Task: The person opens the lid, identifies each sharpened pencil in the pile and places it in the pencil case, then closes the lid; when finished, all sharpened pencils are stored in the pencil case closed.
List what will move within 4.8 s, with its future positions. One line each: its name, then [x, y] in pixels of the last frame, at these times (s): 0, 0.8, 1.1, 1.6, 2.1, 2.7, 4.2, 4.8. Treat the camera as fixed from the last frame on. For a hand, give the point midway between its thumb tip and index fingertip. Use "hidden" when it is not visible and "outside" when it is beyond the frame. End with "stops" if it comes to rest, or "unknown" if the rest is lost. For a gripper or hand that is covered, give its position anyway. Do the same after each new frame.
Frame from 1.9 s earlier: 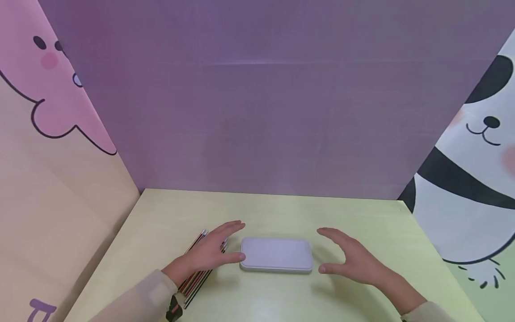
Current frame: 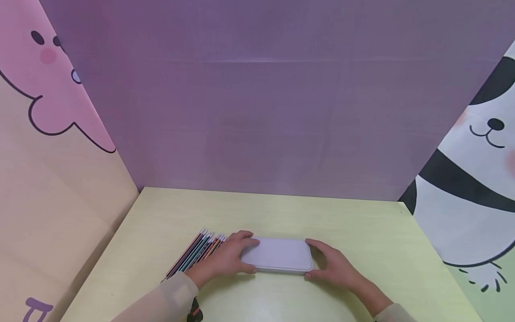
pale lilac pencil case: [278, 255] [277, 251] [277, 250] [276, 251] [275, 253] [276, 252] [272, 246] [271, 244]
left hand: [268, 252] [278, 252] [279, 251] [281, 251] [276, 257] [277, 250] [261, 218] [257, 213]

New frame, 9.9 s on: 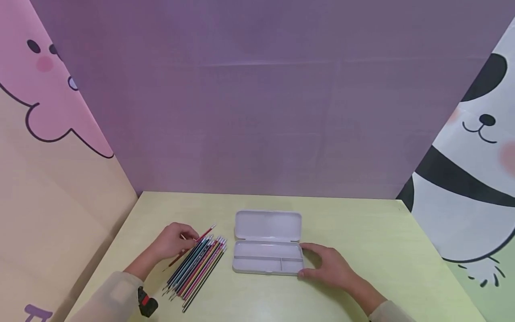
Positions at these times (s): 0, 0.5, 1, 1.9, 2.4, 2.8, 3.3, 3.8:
red pencil: [190, 248] [228, 240] [261, 251] [268, 256] stops
left hand: [210, 237] [246, 234] [276, 249] [282, 252] [283, 251] [277, 247] [238, 234] [206, 240]

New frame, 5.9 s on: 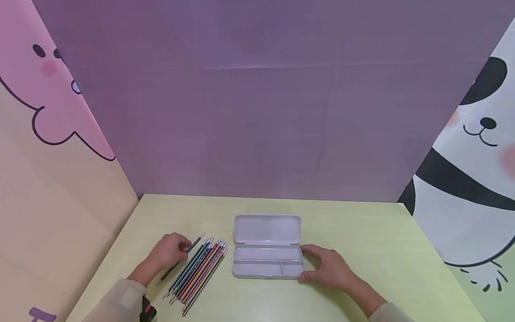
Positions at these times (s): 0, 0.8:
dark purple pencil: [182, 258] [228, 237]
left hand: [202, 247] [246, 232]

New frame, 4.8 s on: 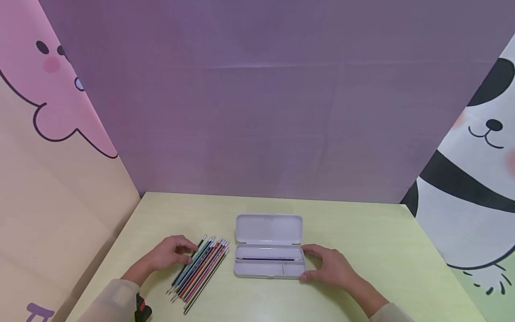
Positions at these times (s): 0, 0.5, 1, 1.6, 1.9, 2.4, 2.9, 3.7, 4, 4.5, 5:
black pencil: [187, 263] [184, 259] [184, 254] [225, 237] [251, 241] [266, 252] [268, 254] stops
left hand: [208, 251] [207, 248] [206, 243] [243, 231] [268, 236] [283, 248] [285, 250] [277, 246] [253, 238] [213, 242] [207, 255]

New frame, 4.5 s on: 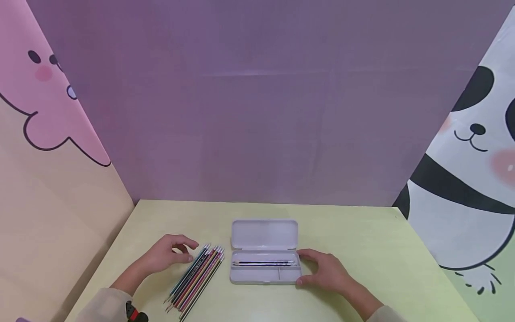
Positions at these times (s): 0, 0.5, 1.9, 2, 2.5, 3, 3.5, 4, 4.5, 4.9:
light teal pencil: [186, 274] [186, 274] [184, 263] [184, 263] [190, 254] [236, 241] [266, 255] [267, 259] stops
left hand: [208, 249] [202, 263] [200, 260] [199, 258] [204, 248] [246, 239] [273, 252] [273, 256] [273, 256] [268, 250]

